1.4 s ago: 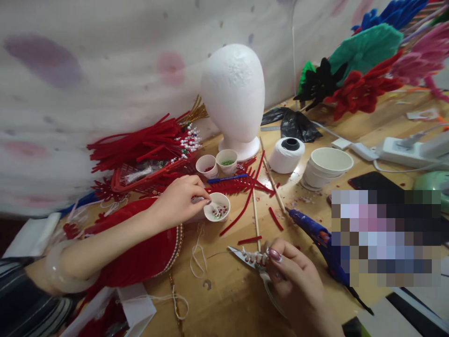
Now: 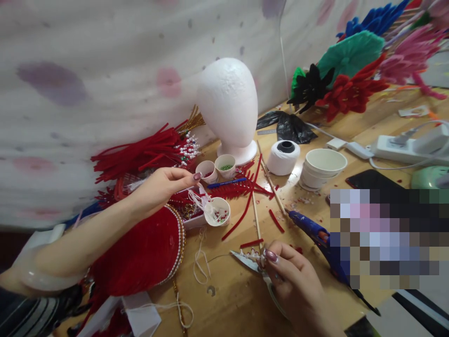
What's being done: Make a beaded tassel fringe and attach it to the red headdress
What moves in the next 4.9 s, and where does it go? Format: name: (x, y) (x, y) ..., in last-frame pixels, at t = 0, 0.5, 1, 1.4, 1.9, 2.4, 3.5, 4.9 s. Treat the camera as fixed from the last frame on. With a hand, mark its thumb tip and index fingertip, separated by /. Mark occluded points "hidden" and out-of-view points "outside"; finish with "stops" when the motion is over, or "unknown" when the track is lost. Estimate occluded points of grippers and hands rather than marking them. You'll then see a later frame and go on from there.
white beaded tassel fringe on a thread: (255, 256) (251, 257) (247, 251) stops
single white beaded tassel strand: (203, 191) (203, 202) (214, 204) (208, 200) (210, 204) (202, 190) hidden (206, 194)
tangled bunch of white beaded strings: (208, 205) (210, 209) (219, 210) (215, 208) (216, 209) (212, 202) (221, 210) (215, 203)
left hand: (206, 178)/(198, 187) (198, 195)/(192, 202) (211, 197)/(212, 202) (203, 191)/(202, 193) (205, 200)/(207, 204) (196, 185)/(200, 183) (213, 205)/(213, 213) (204, 195)/(202, 196)
right hand: (266, 250)/(271, 265) (262, 250)/(267, 263) (260, 242)/(264, 257) (256, 241)/(261, 257) (258, 243)/(261, 259) (256, 241)/(260, 256) (259, 244)/(261, 260) (255, 242)/(260, 259)

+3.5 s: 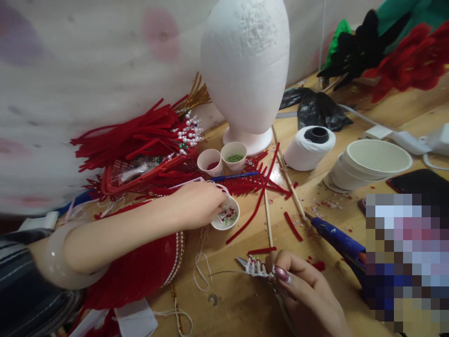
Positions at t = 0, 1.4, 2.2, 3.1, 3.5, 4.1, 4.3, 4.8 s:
white beaded tassel fringe on a thread: (260, 269) (258, 273) (258, 278) (212, 309) (186, 222) (204, 217) (205, 214) (207, 244)
single white beaded tassel strand: hidden (210, 195) (198, 189) (192, 166) (194, 163) (85, 82) hidden hidden
tangled bunch of white beaded strings: (226, 208) (220, 203) (212, 197) (204, 209) (205, 206) (211, 197) (211, 197) (207, 209)
left hand: (218, 206)/(217, 214) (208, 196)/(205, 197) (196, 180)/(191, 184) (182, 154)/(179, 156) (174, 136)/(165, 142) unknown
right hand: (280, 269)/(279, 284) (277, 268)/(278, 283) (275, 275)/(274, 284) (231, 282)/(232, 288) (196, 225)/(195, 229) (206, 224)/(212, 225) (206, 221)/(211, 223) (214, 233)/(219, 236)

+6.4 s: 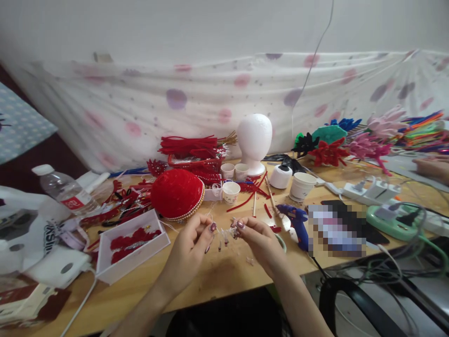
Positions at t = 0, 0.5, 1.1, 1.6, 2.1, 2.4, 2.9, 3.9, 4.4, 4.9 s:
white beaded tassel fringe on a thread: (227, 235) (225, 232) (235, 238) (252, 234) (236, 239) (229, 232) (227, 230) (229, 241) (227, 246) (228, 250)
single white beaded tassel strand: (218, 239) (218, 238) (231, 246) hidden hidden hidden hidden hidden hidden hidden
left hand: (214, 223)/(213, 233) (218, 217)/(217, 229) (220, 229)/(221, 241) (210, 224)/(209, 233) (223, 234)/(224, 242) (218, 234)/(219, 240) (218, 233)/(218, 239) (225, 271)/(234, 270) (226, 284)/(235, 289) (226, 278)/(229, 293)
right hand: (237, 224)/(236, 228) (229, 244)/(225, 235) (243, 221)/(242, 238) (259, 220)/(259, 237) (249, 223)/(246, 231) (233, 245)/(228, 239) (230, 233)/(227, 252) (224, 236)/(233, 262) (221, 246)/(234, 265) (225, 251)/(223, 270)

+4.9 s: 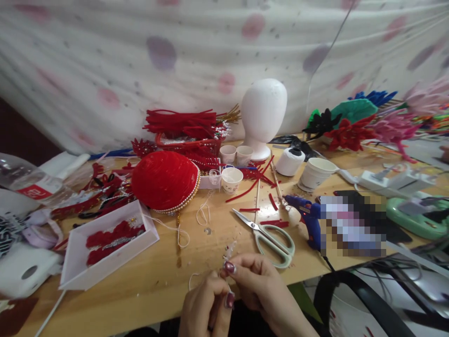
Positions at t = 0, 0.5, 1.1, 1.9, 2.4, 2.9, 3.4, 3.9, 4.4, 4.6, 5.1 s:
white beaded tassel fringe on a thread: (228, 256) (217, 269) (217, 271) (233, 261) (233, 266) (238, 274) (238, 262) (239, 261) (232, 257) (226, 262) (227, 258)
right hand: (224, 262)/(221, 281) (230, 274)/(226, 285) (235, 271)/(239, 286) (237, 247)/(239, 266) (238, 251)/(236, 262) (240, 260)/(243, 273) (238, 252)/(239, 266) (241, 253)/(238, 260) (238, 244)/(238, 247) (239, 242)/(238, 242) (236, 239)/(235, 236)

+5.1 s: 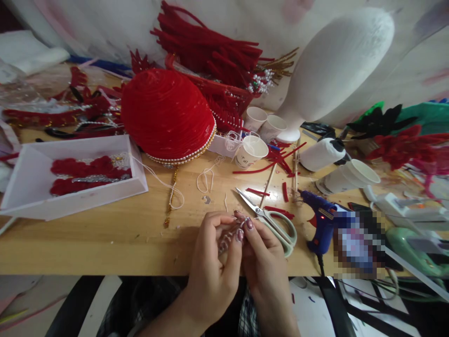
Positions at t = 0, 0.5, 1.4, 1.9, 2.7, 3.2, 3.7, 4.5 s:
white beaded tassel fringe on a thread: (227, 239) (242, 233) (244, 236) (239, 245) (238, 231) (233, 232) (228, 235) (225, 233)
left hand: (235, 231)/(236, 221) (233, 227)/(242, 239) (222, 226)/(225, 205) (245, 221)/(249, 235) (231, 215)/(234, 229) (221, 212)/(225, 220) (216, 212)/(221, 218) (213, 219)/(217, 214)
right hand: (245, 222)/(241, 217) (248, 222)/(246, 216) (257, 222)/(256, 216) (258, 219)/(256, 216) (243, 228)/(243, 221) (238, 235)/(238, 229) (239, 235)/(239, 232) (240, 236)/(237, 219)

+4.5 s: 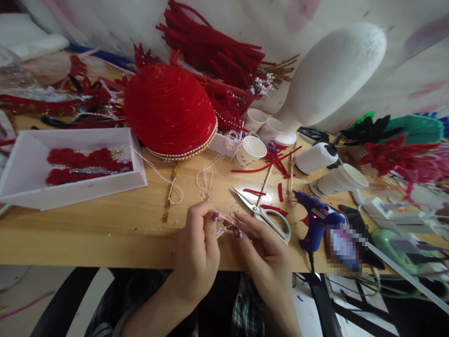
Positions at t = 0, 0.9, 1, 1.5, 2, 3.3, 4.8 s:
white beaded tassel fringe on a thread: (223, 228) (220, 228) (221, 229) (209, 236) (212, 231) (221, 239) (206, 238)
left hand: (212, 215)/(216, 210) (207, 215)/(216, 212) (207, 215)/(216, 212) (193, 209)/(196, 218) (197, 209)/(200, 211) (216, 216)/(217, 224) (181, 196)/(179, 222)
right hand: (238, 231)/(235, 215) (227, 233)/(230, 216) (223, 232)/(223, 216) (222, 235)/(213, 228) (220, 236)/(216, 223) (233, 232)/(227, 215) (217, 230)/(212, 220)

